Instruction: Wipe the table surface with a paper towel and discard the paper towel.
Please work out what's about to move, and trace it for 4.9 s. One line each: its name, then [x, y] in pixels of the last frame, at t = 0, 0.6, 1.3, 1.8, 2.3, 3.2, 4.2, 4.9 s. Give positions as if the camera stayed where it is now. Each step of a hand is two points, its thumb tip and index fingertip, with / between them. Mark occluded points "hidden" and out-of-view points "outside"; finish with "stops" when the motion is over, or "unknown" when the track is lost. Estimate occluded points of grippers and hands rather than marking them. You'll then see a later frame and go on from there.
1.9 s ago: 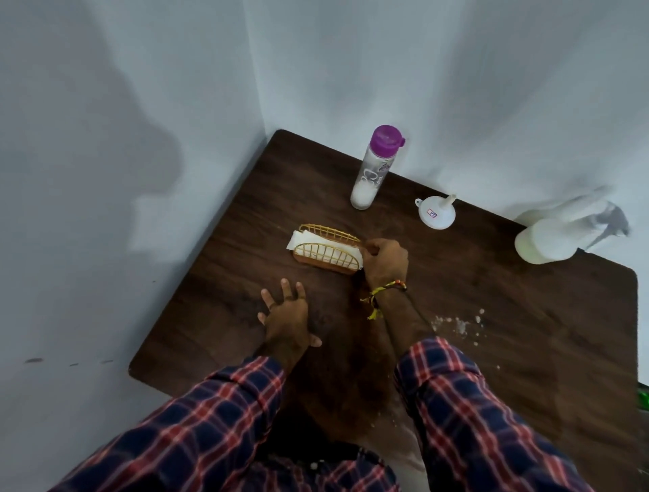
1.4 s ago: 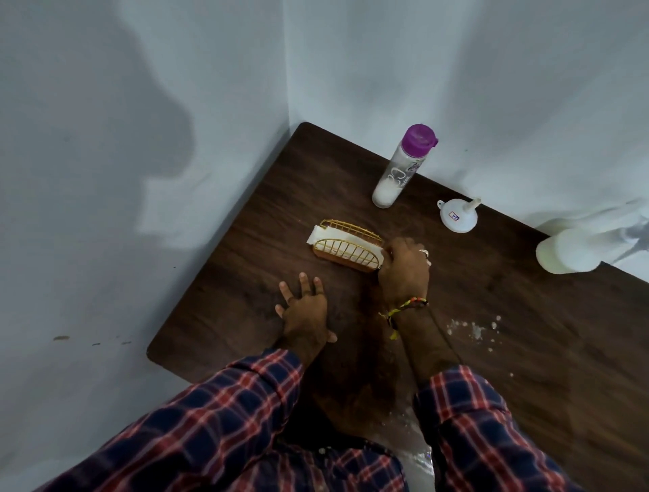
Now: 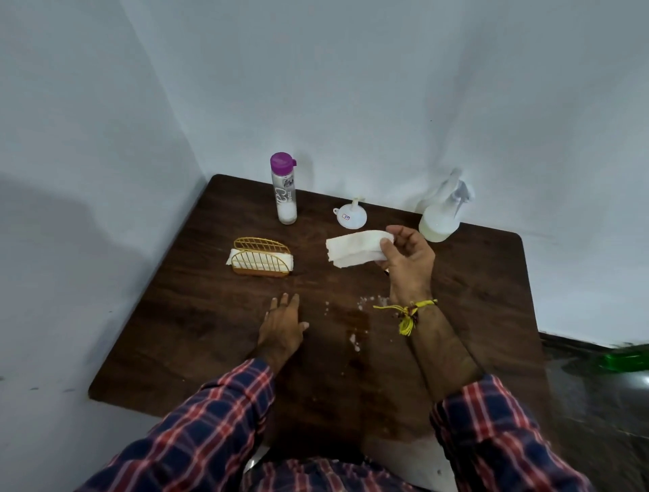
folded white paper towel: [360, 249] [348, 277] [335, 277] [321, 331] [348, 342] [349, 388] [362, 290] [397, 275]
left hand: [306, 321]/[295, 290] [305, 324]/[290, 300] [300, 321]/[289, 299] [280, 322]/[282, 304] [281, 350]/[280, 326] [301, 381]/[295, 359] [327, 310]/[317, 290] [327, 311]/[316, 290]
right hand: [382, 241]/[387, 231] [333, 292]/[343, 273] [318, 292]/[327, 276] [303, 356]/[314, 342] [324, 355]/[345, 344] [321, 417]/[338, 404] [341, 301]/[354, 287] [376, 282]/[388, 273]

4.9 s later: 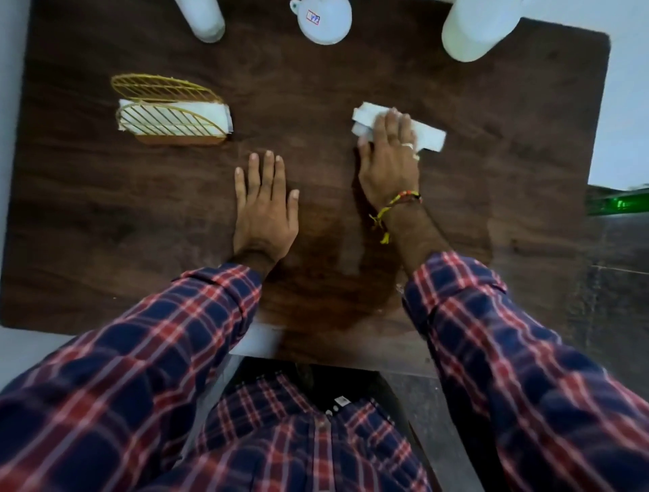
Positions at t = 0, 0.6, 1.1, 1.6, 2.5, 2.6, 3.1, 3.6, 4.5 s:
folded white paper towel: [399, 127] [427, 203] [448, 218] [355, 319] [377, 257] [416, 225] [334, 205] [335, 254] [407, 324]
left hand: [293, 192]/[275, 161] [297, 192]/[274, 159] [299, 194]/[283, 160] [302, 227]/[297, 192] [297, 204]/[290, 174] [298, 203]/[290, 173] [291, 201]/[276, 165] [293, 204]/[282, 167] [340, 270]/[355, 242]
right hand: [366, 142]/[385, 123] [389, 210]/[405, 188] [404, 214]/[428, 194] [321, 316]/[342, 287] [353, 256]/[368, 233] [390, 218]/[411, 202] [311, 238]/[316, 213] [312, 278]/[325, 245] [428, 302]/[433, 302]

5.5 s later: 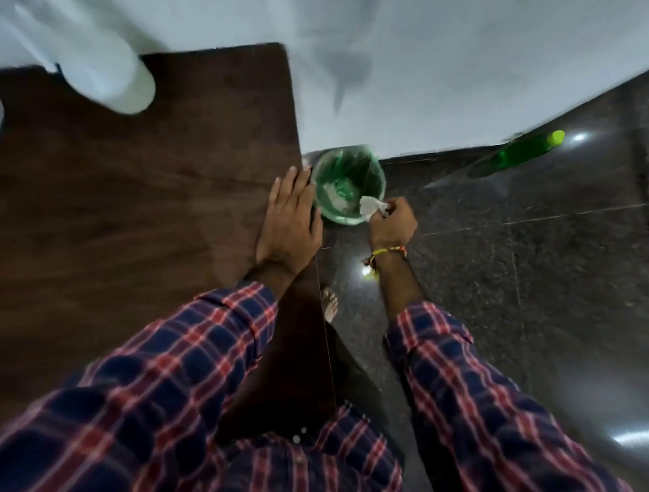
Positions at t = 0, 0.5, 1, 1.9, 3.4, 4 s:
folded white paper towel: [375, 208] [362, 198] [350, 189] hidden hidden hidden
left hand: [316, 209]/[310, 183] [315, 206]/[310, 184] [317, 209]/[313, 186] outside outside outside

